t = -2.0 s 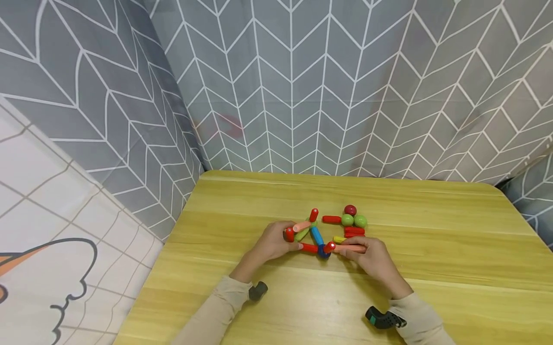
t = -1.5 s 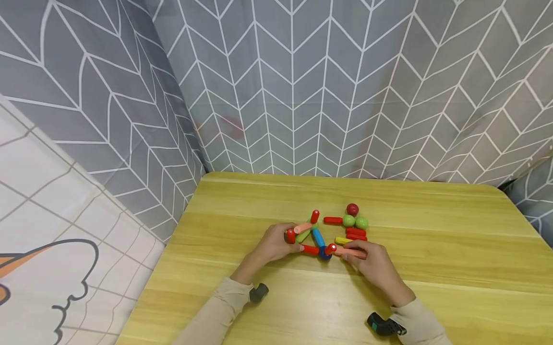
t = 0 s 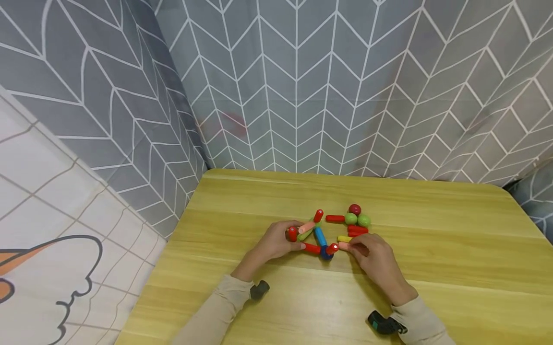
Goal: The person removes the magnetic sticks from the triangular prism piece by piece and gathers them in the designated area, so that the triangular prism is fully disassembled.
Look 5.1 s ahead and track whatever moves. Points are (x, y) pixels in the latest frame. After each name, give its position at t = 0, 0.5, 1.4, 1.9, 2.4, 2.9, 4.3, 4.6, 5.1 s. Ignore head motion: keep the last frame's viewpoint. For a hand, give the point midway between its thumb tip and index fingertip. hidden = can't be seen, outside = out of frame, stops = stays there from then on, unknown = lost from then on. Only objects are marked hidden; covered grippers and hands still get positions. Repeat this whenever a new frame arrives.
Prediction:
long pink magnetic stick: (306, 227) (306, 227) (305, 229) (304, 231) (311, 231) (321, 227) (331, 224) stops
right hand: (347, 249) (346, 243) (300, 236) (296, 237) (303, 235) (314, 232) (323, 225) stops

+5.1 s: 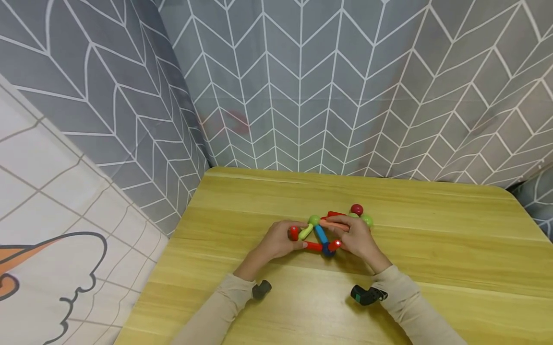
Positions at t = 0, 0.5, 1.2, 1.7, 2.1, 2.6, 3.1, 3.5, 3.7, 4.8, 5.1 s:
long pink magnetic stick: (334, 225) (335, 226) (338, 228) (346, 230) (357, 235) (359, 246) (358, 254) (357, 254) (357, 255) (350, 251) (350, 250)
right hand: (326, 225) (326, 225) (329, 227) (336, 229) (346, 234) (351, 246) (350, 254) stops

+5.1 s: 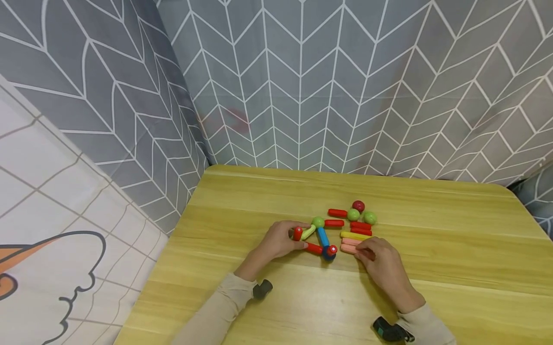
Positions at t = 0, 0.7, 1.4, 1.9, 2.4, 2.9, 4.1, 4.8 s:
short red magnetic stick: (332, 250) (332, 250) (332, 252) (336, 253) (340, 254) (344, 257) (347, 258) (352, 258)
right hand: (354, 253) (348, 249) (322, 255) (326, 258) (333, 257) (336, 259) (338, 259) (344, 260)

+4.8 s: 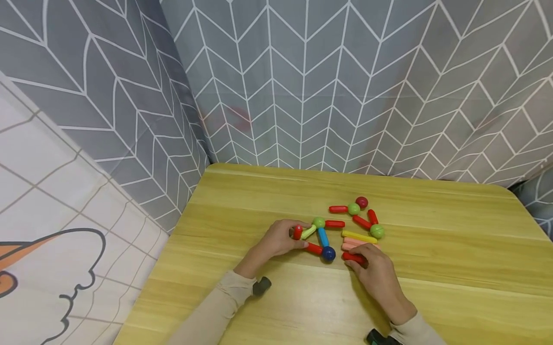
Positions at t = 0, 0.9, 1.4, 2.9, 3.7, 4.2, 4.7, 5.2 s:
magnetic stick and ball triangle structure: (314, 239) (310, 240) (305, 241) stops
short red magnetic stick: (353, 258) (356, 253) (365, 257) stops
short red magnetic stick: (335, 224) (335, 224) (335, 224) (331, 234) (333, 233) (370, 229) (366, 245) (352, 260)
left hand: (308, 237) (303, 233) (297, 234) (298, 240) (298, 239) (297, 238) (292, 239) (291, 239)
right hand: (346, 260) (348, 257) (338, 245) (318, 235) (321, 232) (358, 226) (357, 247) (343, 263)

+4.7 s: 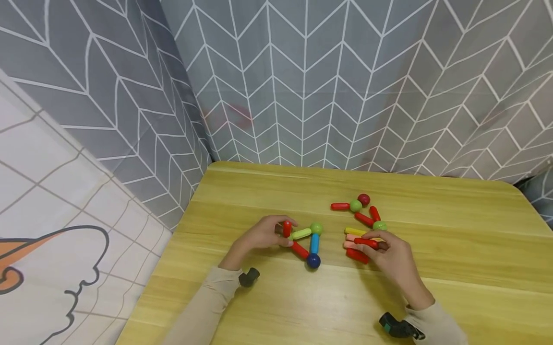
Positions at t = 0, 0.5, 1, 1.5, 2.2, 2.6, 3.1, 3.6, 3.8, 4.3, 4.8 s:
magnetic stick and ball triangle structure: (306, 242) (306, 241) (309, 236) (312, 238) (301, 230) (298, 232) stops
short red magnetic stick: (366, 242) (353, 258) (354, 259) (356, 260) (354, 254) (359, 258) (364, 262) hidden hidden hidden hidden
short red magnetic stick: (287, 228) (287, 228) (287, 228) (287, 228) (287, 228) (287, 228) (312, 241) (325, 244) (326, 248) stops
left hand: (294, 237) (292, 237) (300, 239) (299, 250) (296, 246) (299, 246) (302, 246) (302, 248) (302, 248) (302, 247) (296, 235)
right hand: (359, 244) (345, 260) (347, 263) (349, 263) (338, 252) (312, 243) (302, 242) (317, 247) (320, 249) stops

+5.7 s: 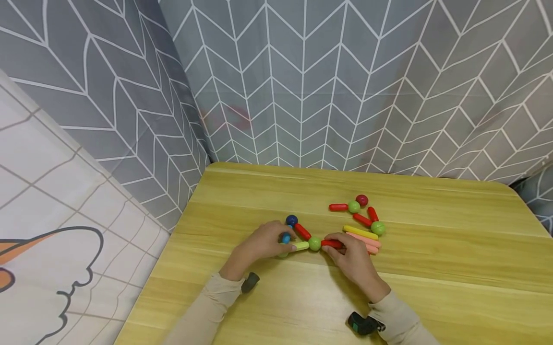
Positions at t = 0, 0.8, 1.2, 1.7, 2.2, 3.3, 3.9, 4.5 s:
short red magnetic stick: (332, 244) (331, 245) (330, 244) (329, 243) (336, 249) (342, 261) (346, 260) (349, 257)
right hand: (322, 247) (322, 247) (321, 246) (320, 244) (327, 249) (334, 263) (338, 263) (341, 257)

